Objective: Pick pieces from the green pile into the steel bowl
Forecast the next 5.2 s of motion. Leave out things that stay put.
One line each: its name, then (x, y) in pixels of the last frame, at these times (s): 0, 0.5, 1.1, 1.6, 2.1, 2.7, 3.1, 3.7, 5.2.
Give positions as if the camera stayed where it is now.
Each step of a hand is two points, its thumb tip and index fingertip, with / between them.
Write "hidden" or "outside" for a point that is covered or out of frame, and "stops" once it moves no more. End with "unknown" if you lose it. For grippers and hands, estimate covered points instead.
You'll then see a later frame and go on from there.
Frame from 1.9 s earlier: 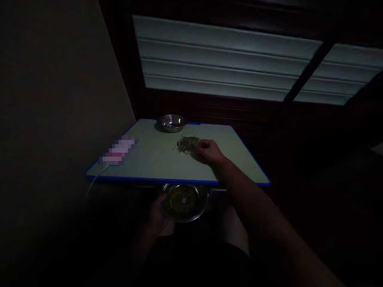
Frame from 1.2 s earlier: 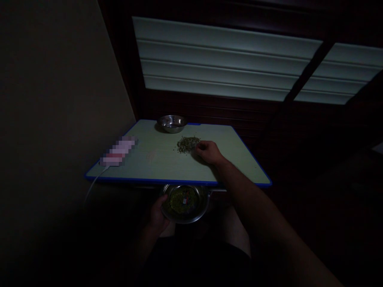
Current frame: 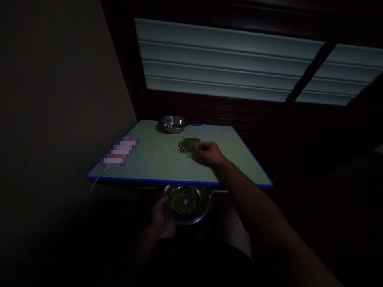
clear plastic scraper: (195, 149) (195, 152) (195, 152) (189, 156) (186, 169) (184, 173) (200, 145) (200, 146) (199, 150)
right hand: (198, 152)/(198, 153) (198, 154)/(198, 155) (197, 155)/(197, 155) (191, 157)/(194, 158) (191, 174)/(191, 172) (192, 177)/(191, 174) (204, 147)/(203, 148) (204, 146)/(203, 149) (201, 153)/(200, 152)

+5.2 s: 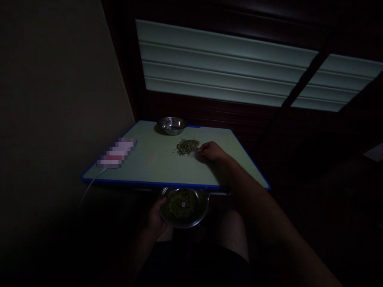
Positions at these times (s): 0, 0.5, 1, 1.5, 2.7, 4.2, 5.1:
clear plastic scraper: (197, 152) (192, 159) (183, 163) (170, 161) (163, 159) (195, 149) (195, 153)
right hand: (199, 155)/(198, 154) (193, 160)/(197, 160) (186, 163)/(190, 165) (172, 161)/(175, 164) (165, 155)/(167, 159) (196, 152)/(194, 151) (199, 153)/(200, 154)

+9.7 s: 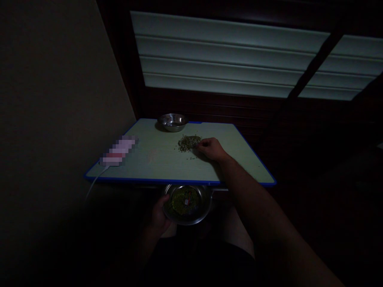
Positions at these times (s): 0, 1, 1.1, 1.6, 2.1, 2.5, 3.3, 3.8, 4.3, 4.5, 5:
clear plastic scraper: (196, 147) (186, 153) (187, 155) (194, 153) (186, 167) (184, 173) (183, 174) (182, 173) (183, 175) (184, 164) (203, 142)
right hand: (197, 147)/(197, 149) (189, 153)/(188, 152) (190, 154)/(190, 153) (196, 154)/(199, 154) (185, 167)/(190, 167) (183, 175)/(187, 173) (184, 178)/(187, 176) (182, 174)/(185, 173) (185, 178)/(187, 175) (184, 165)/(189, 163) (205, 142)/(205, 140)

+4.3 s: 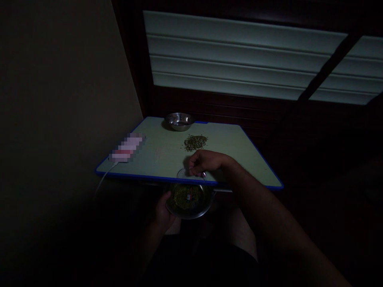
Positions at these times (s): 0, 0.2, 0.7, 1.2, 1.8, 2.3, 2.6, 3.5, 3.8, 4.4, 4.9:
clear plastic scraper: (189, 175) (191, 163) (209, 142) (209, 143) (205, 146) (211, 148) (209, 149) stops
right hand: (191, 177)/(193, 175) (191, 165)/(196, 162) (211, 143)/(212, 140) (212, 144)/(211, 143) (209, 145)/(208, 146) (216, 147)/(214, 147) (213, 150)/(213, 150) (211, 149)/(211, 150) stops

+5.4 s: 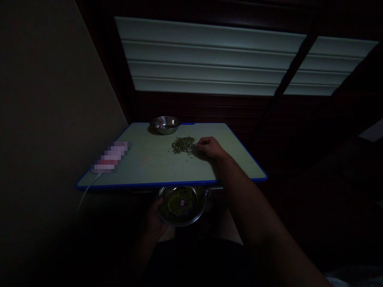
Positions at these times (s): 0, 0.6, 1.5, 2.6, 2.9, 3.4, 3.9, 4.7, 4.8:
clear plastic scraper: (194, 148) (192, 149) (195, 146) (194, 146) (194, 148) (194, 146) (194, 147) (188, 155) (191, 150)
right hand: (196, 148)/(198, 149) (194, 149)/(196, 149) (199, 146)/(198, 147) (198, 146)/(198, 147) (198, 147)/(198, 148) (197, 146)/(198, 147) (196, 147)/(197, 148) (192, 154)/(193, 153) (193, 151)/(194, 151)

